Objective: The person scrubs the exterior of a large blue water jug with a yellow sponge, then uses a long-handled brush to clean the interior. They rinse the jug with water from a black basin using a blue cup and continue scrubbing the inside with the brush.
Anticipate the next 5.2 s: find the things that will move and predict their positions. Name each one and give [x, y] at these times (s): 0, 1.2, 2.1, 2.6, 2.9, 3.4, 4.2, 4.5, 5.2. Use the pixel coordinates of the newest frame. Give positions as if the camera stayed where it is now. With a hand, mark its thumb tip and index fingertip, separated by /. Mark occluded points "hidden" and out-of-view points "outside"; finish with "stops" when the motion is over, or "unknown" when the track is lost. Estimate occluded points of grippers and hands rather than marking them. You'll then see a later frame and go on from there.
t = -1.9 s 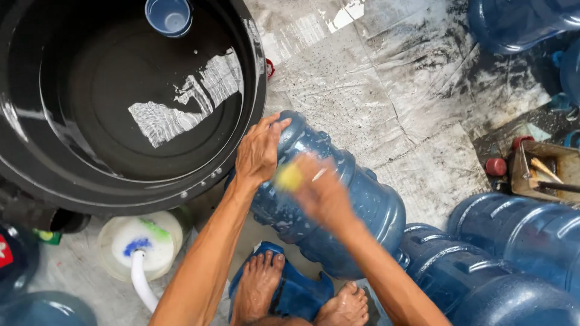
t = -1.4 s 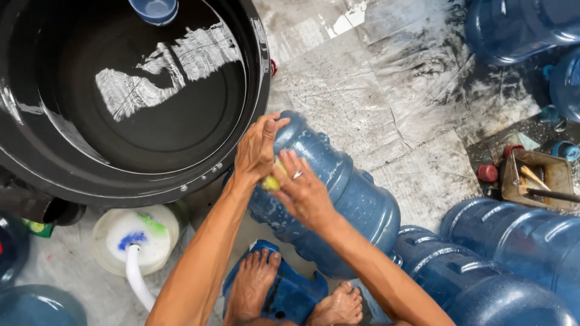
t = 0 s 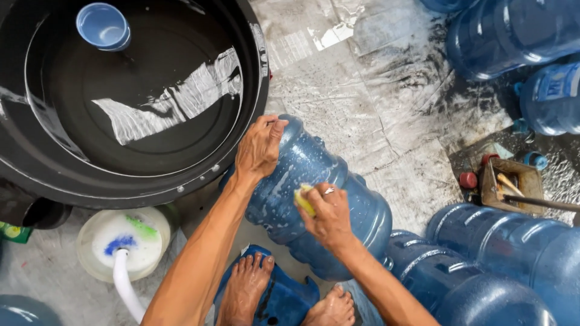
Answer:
large blue water jug: [313, 199] [320, 207] [317, 206] [323, 208] [321, 208] [317, 207] [318, 205] [322, 204] [325, 205]
yellow sponge: [305, 200] [321, 163] [314, 149] [309, 152] [319, 175] [300, 169] [314, 193] [307, 195] [297, 211]
left hand: [279, 123]/[289, 124] [282, 131]/[289, 127] [272, 124]/[287, 128] [270, 125]/[288, 129] [275, 132]/[286, 132] [271, 129]/[282, 130] [272, 132]/[282, 131] stops
right hand: [298, 204]/[305, 198] [310, 163]/[322, 159] [300, 149]/[310, 146] [293, 153]/[302, 146] [304, 175]/[307, 169] [284, 169]/[291, 165] [305, 195]/[310, 192] [296, 195]/[301, 193] [291, 213]/[291, 210]

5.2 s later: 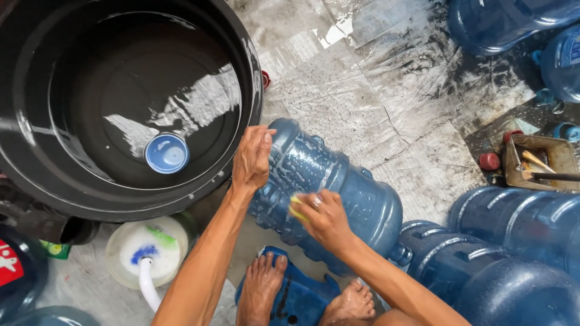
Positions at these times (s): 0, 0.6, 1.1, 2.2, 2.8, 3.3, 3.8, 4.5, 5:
large blue water jug: [324, 199] [322, 199] [316, 198] [321, 198] [317, 211] [313, 202] [324, 187] [329, 175] [333, 163]
yellow sponge: [298, 208] [274, 206] [269, 226] [293, 155] [271, 202] [44, 317] [155, 268] [201, 278] [201, 278]
left hand: [267, 136]/[276, 133] [266, 135]/[276, 132] [268, 134]/[277, 132] [260, 130]/[277, 131] [249, 165]/[257, 155] [127, 257]/[125, 249] [165, 242]/[162, 240] [142, 249]/[136, 234] [279, 268]/[281, 255]
right hand: [292, 210]/[293, 208] [283, 212]/[275, 208] [284, 230]/[275, 229] [292, 158]/[293, 152] [273, 202]/[281, 174] [297, 196]/[316, 165] [355, 169]/[358, 153] [418, 199]/[423, 186] [428, 203]/[403, 196]

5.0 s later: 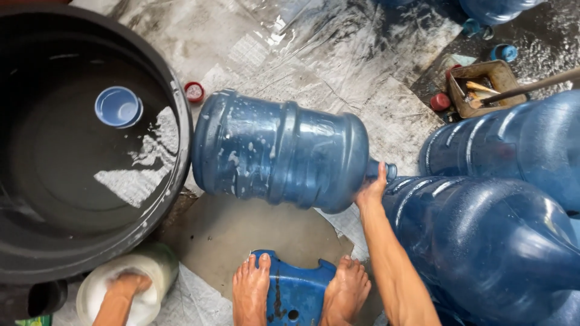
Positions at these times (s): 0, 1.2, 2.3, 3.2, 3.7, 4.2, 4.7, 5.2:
large blue water jug: [285, 152] [298, 127] [302, 131] [308, 130] [316, 145] [289, 122] [289, 122] [294, 132]
dark-backed scouring pad: hidden [346, 149] [273, 52] [330, 168] [245, 87] [252, 172] hidden hidden
left hand: [264, 271]/[262, 257] [351, 158]/[360, 122] [293, 66]/[259, 13] [352, 170]/[342, 140] [270, 90]/[237, 58] [271, 170]/[222, 141] [284, 148]/[271, 110] [256, 111]/[235, 80]
right hand: [383, 161]/[362, 162] [355, 34]/[375, 33] [356, 42]/[368, 29] [372, 34]/[401, 19] [354, 65]/[374, 41] [326, 63]/[348, 57] [287, 89]/[314, 74] [294, 91]/[319, 80]

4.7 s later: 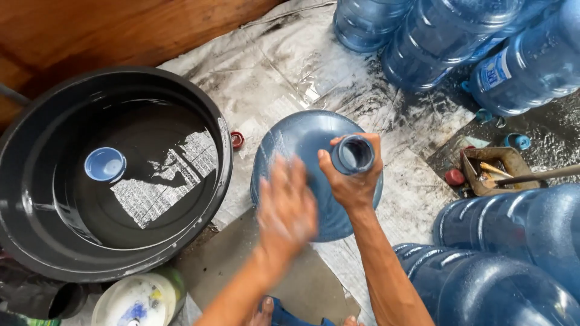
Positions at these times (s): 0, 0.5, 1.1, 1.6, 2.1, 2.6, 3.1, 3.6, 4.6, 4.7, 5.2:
large blue water jug: [317, 174] [319, 182] [317, 193] [316, 198] [319, 194] [326, 203] [327, 188] [331, 181] [343, 197] [344, 208] [340, 200]
dark-backed scouring pad: hidden hidden [331, 232] [304, 143] [333, 228] [290, 182] [292, 139] [349, 231] [336, 231] [308, 159] [242, 239]
left hand: [310, 193]/[305, 162] [294, 162]/[283, 138] [338, 253]/[340, 214] [312, 156]/[293, 121] [333, 244]/[343, 205] [308, 192]/[279, 156] [304, 155]/[285, 120] [366, 238]/[358, 221] [348, 239]/[353, 214] [317, 166]/[309, 137] [246, 232]/[223, 199]
right hand: [319, 149]/[341, 142] [324, 152]/[345, 147] [360, 190]/[379, 180] [340, 189]/[361, 170] [362, 179]/[381, 169] [386, 166]/[412, 165] [377, 142]/[397, 136] [383, 122]/[397, 120] [370, 159]/[377, 136] [370, 170]/[378, 147] [399, 134]/[437, 132]

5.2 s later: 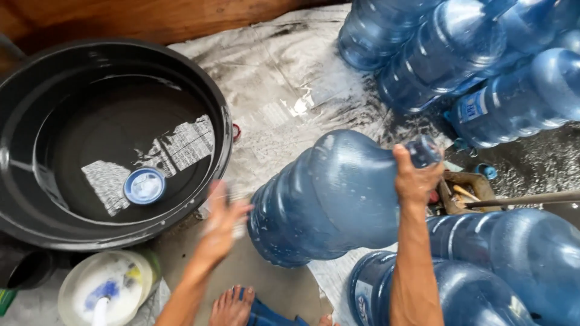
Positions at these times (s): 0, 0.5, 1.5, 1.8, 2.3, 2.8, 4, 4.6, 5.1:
large blue water jug: [331, 197] [332, 196] [322, 202] [320, 199] [315, 204] [316, 205] [311, 202] [312, 201] [321, 195]
dark-backed scouring pad: [234, 222] [188, 238] [104, 267] hidden hidden hidden hidden hidden hidden
left hand: [239, 216]/[220, 181] [142, 270]/[127, 254] [122, 271]/[91, 260] [137, 277]/[135, 279] [129, 267]/[132, 262] [136, 277]/[138, 267] [133, 269]/[132, 266] [132, 271]/[128, 267] [125, 285]/[122, 289]
right hand: [393, 143]/[427, 146] [373, 138]/[367, 136] [371, 163]/[368, 154] [371, 158]/[368, 150] [366, 165]/[364, 155] [368, 167]/[367, 158] [361, 166]/[361, 155] [364, 162]/[363, 153] unknown

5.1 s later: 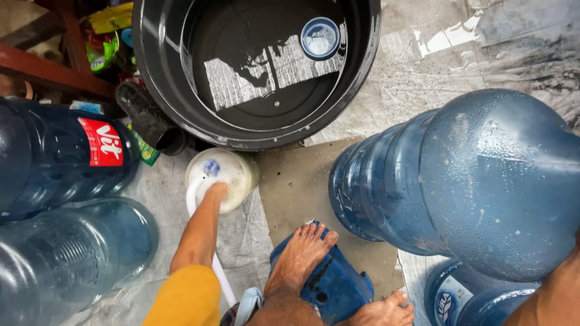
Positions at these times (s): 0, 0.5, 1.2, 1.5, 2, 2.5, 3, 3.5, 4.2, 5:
large blue water jug: [476, 184] [493, 181] [471, 180] [468, 173] [497, 187] [530, 169] [508, 203] [521, 216] [539, 191] [526, 174]
dark-backed scouring pad: hidden [244, 191] hidden hidden hidden [521, 212] [576, 90] [520, 102] outside [577, 219]
left hand: [228, 186]/[225, 187] [246, 175]/[259, 180] [561, 197]/outside [572, 201]/outside [540, 184]/[568, 127] [524, 230]/[557, 193] [560, 138]/outside [520, 130]/[524, 83] outside outside

